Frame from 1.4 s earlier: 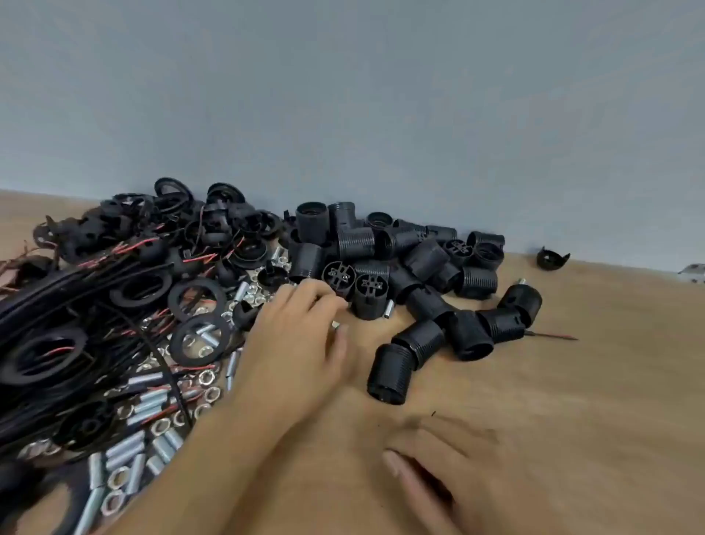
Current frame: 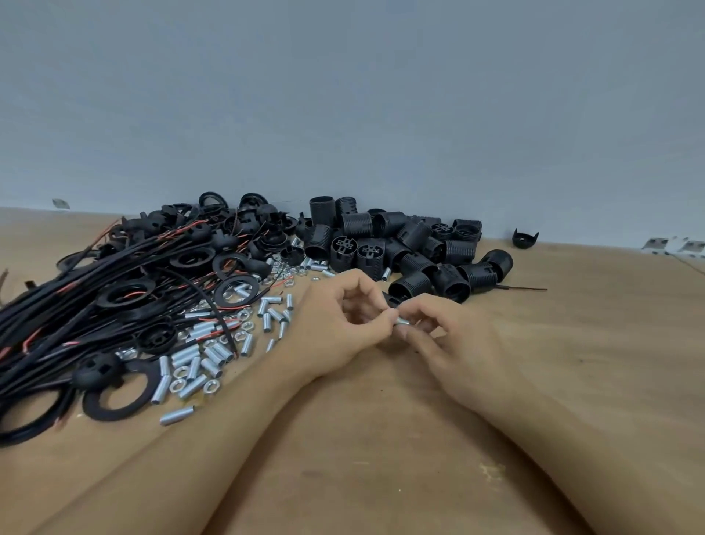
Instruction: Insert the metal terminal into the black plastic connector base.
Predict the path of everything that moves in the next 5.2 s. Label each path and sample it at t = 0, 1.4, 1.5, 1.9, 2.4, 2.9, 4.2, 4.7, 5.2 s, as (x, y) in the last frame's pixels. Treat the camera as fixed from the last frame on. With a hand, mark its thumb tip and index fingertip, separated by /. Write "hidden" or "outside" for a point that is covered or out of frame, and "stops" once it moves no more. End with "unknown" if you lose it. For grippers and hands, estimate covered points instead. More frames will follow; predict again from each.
threaded metal tube: (402, 322) (414, 297) (413, 296) (412, 299) (413, 298) (407, 299) (410, 298) (410, 296) (413, 301)
left hand: (397, 319)/(382, 312) (401, 295)/(405, 281) (396, 290)/(402, 278) (398, 299)/(401, 285) (400, 301)/(402, 282) (399, 300)/(404, 287) (398, 301)/(401, 287) (398, 299)/(399, 286) (403, 297)/(405, 291)
right hand: (398, 327)/(392, 324) (408, 304)/(410, 295) (410, 301)/(407, 292) (408, 302)/(407, 292) (415, 300)/(410, 286) (412, 300)/(406, 301) stops

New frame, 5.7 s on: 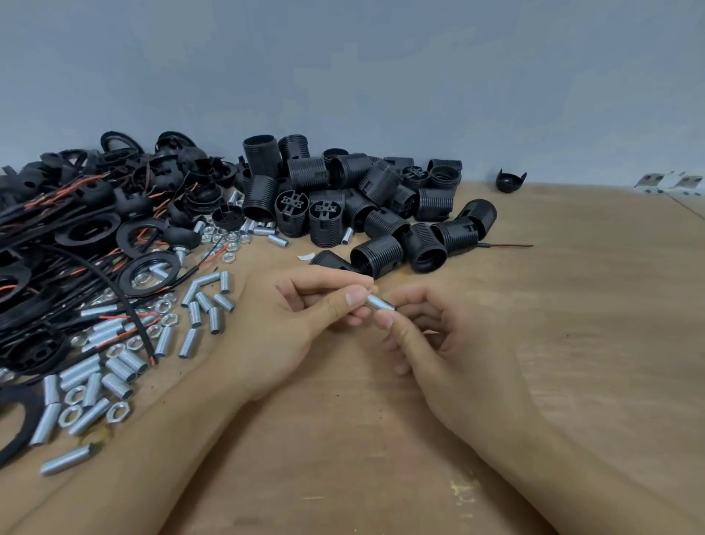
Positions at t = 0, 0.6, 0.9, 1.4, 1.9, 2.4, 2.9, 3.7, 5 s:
threaded metal tube: (380, 303) (376, 304) (383, 307) (382, 308) (379, 294) (378, 302) (384, 282) (374, 283) (377, 281)
small metal hex nut: (369, 298) (364, 300) (373, 299) (370, 301) (370, 292) (369, 303) (375, 280) (369, 283) (381, 281)
left hand: (359, 292)/(371, 281) (360, 312)/(365, 286) (365, 311)/(372, 291) (363, 311)/(368, 288) (364, 299)/(364, 278) (375, 320)/(376, 287) (317, 260)/(349, 244) (344, 276)/(359, 249) (311, 279)/(327, 223)
right hand: (382, 310)/(381, 304) (376, 312)/(377, 308) (382, 318)/(384, 310) (376, 316)/(377, 315) (373, 296)/(374, 294) (386, 293)/(390, 316) (394, 267)/(395, 299) (383, 268)/(385, 296) (390, 262)/(394, 304)

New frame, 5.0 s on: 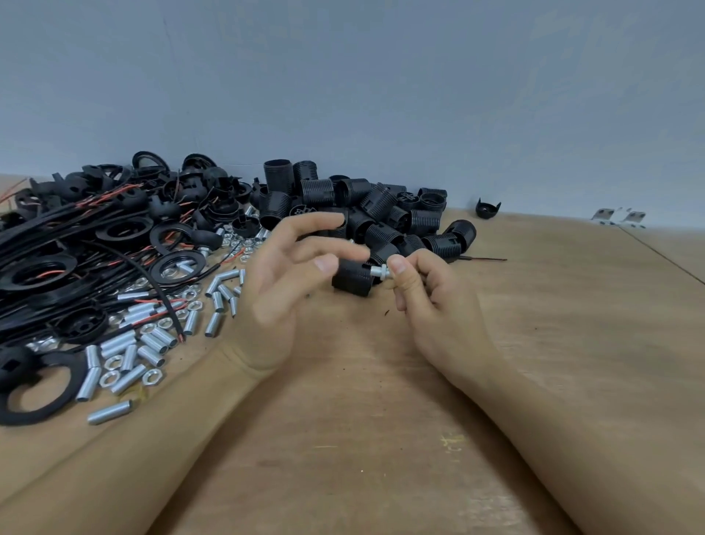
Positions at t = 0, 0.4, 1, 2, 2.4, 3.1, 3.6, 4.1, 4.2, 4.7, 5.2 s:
threaded metal tube: (380, 271) (372, 278) (379, 271) (383, 267) (398, 261) (386, 266) (386, 281) (402, 284) (393, 275) stops
small metal hex nut: (383, 271) (378, 278) (384, 271) (389, 267) (403, 261) (385, 266) (392, 275) (399, 284) (389, 275) stops
black plastic dome cap: (247, 227) (247, 227) (247, 227) (327, 266) (376, 290) (361, 269) (368, 274) (378, 279) (368, 270) stops
left hand: (331, 260)/(341, 224) (366, 295)/(369, 257) (298, 262)/(314, 252) (249, 221)/(235, 223) (393, 296)/(377, 308) (361, 267)/(372, 251) (385, 291)/(383, 258) (393, 306)/(388, 255) (384, 297)/(380, 250) (397, 307)/(385, 255) (389, 300)/(382, 254)
right hand: (390, 256)/(393, 290) (384, 262)/(388, 296) (390, 256)/(393, 292) (393, 259)/(391, 281) (403, 267)/(404, 258) (390, 275)/(390, 258) (396, 269)/(398, 294) (429, 242)/(407, 327) (426, 244)/(398, 292) (397, 263)/(400, 308) (409, 249)/(403, 298)

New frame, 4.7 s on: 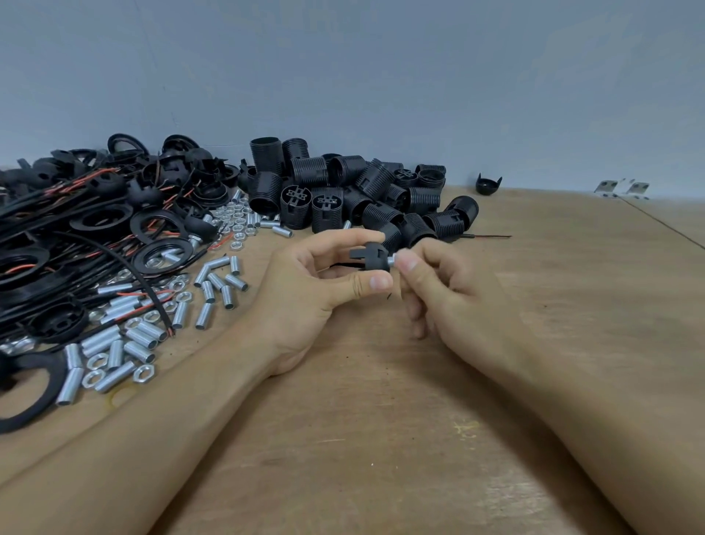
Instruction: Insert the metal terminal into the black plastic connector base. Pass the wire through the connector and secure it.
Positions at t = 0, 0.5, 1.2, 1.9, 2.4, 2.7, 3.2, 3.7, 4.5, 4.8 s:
black plastic dome cap: (374, 257) (374, 256) (379, 261) (373, 267) (375, 273) (377, 265) (374, 268) (379, 262) (417, 245) (412, 247)
black two-core cable: (125, 260) (125, 260) (125, 260) (125, 260) (125, 260) (125, 260) (183, 243) (259, 220) (222, 181) (227, 193)
left hand: (402, 289)/(386, 234) (394, 282)/(383, 233) (400, 289)/(390, 236) (402, 295)/(383, 246) (400, 300)/(384, 250) (382, 271)/(354, 241) (141, 252)/(130, 241) (234, 200)/(260, 182) (315, 224)/(326, 197) (316, 231)/(332, 205)
right hand: (400, 242)/(405, 290) (414, 225)/(407, 280) (398, 253)/(411, 298) (400, 248)/(411, 294) (391, 250)/(408, 296) (399, 244)/(413, 294) (394, 247)/(398, 294) (399, 243)/(396, 290) (436, 233)/(431, 281) (433, 231)/(428, 280)

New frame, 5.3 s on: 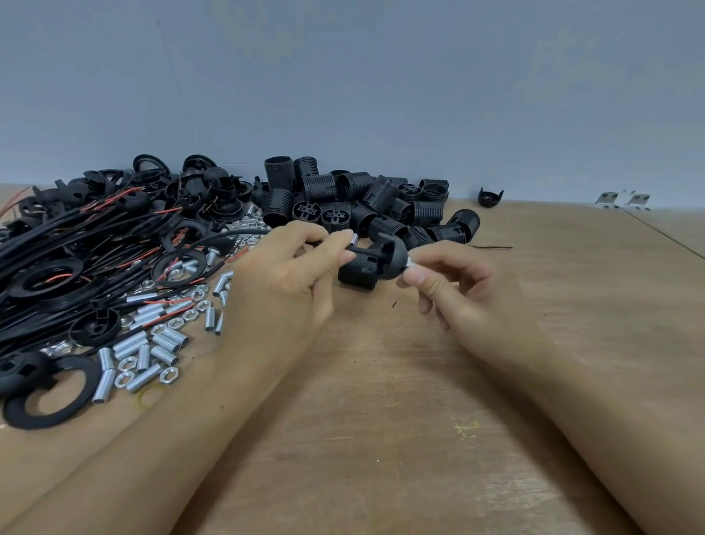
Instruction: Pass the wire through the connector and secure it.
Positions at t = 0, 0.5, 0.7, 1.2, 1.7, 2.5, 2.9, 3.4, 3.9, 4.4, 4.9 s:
black plastic dome cap: (391, 256) (451, 213) (444, 223) (428, 294) (444, 303) (451, 327) (432, 338) (436, 322) (436, 315) (460, 306) (446, 316)
black two-core cable: (256, 232) (367, 194) (374, 204) (520, 290) (526, 285) (553, 295) (540, 303) (557, 313) (592, 346) (580, 334) (554, 351)
black ribbed socket body: (358, 274) (358, 274) (358, 274) hidden hidden (366, 268) (349, 284) (346, 280) (362, 293) (365, 306) (365, 301)
left hand: (336, 252)/(348, 236) (288, 200)/(282, 190) (280, 210)/(285, 217) (382, 284)/(386, 280) (380, 280)/(386, 268) (371, 273)/(385, 255) (390, 266)/(393, 269) (384, 267)/(383, 276) (426, 331)/(387, 282) (436, 342)/(393, 304) (402, 325)/(387, 305)
right hand: (408, 266)/(400, 269) (463, 228)/(451, 208) (460, 234)/(450, 226) (382, 296)/(378, 281) (391, 291)/(385, 286) (413, 261)/(418, 270) (401, 266)/(406, 280) (403, 256)/(403, 263) (407, 259)/(407, 263) (396, 295)/(401, 307) (387, 307)/(398, 318)

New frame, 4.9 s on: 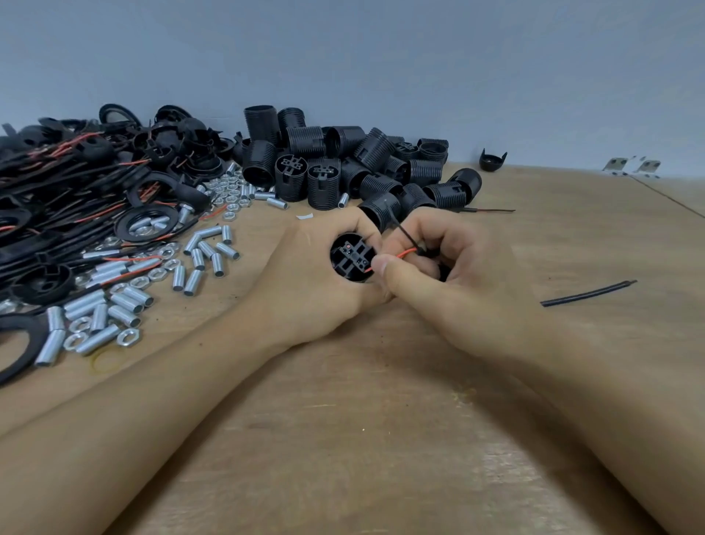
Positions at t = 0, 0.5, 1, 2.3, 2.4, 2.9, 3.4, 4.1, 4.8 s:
black plastic dome cap: (444, 270) (433, 272) (419, 287) hidden hidden hidden hidden hidden (434, 308)
black two-core cable: (575, 298) (576, 302) (567, 306) (556, 289) (559, 288) (559, 290) (558, 295) (566, 295) (595, 302)
left hand: (394, 282)/(377, 261) (385, 280)/(378, 263) (383, 290)/(381, 271) (374, 265)/(368, 259) (372, 264)/(366, 258) (375, 270)/(371, 261) (373, 270)/(371, 259) (366, 288)/(367, 238) (387, 269)/(380, 229)
right hand: (377, 260)/(389, 273) (368, 267)/(382, 278) (361, 273)/(383, 280) (373, 249)/(369, 259) (372, 254)/(369, 261) (370, 259)/(367, 269) (369, 261)/(365, 270) (368, 252)/(368, 249) (391, 207)/(382, 242)

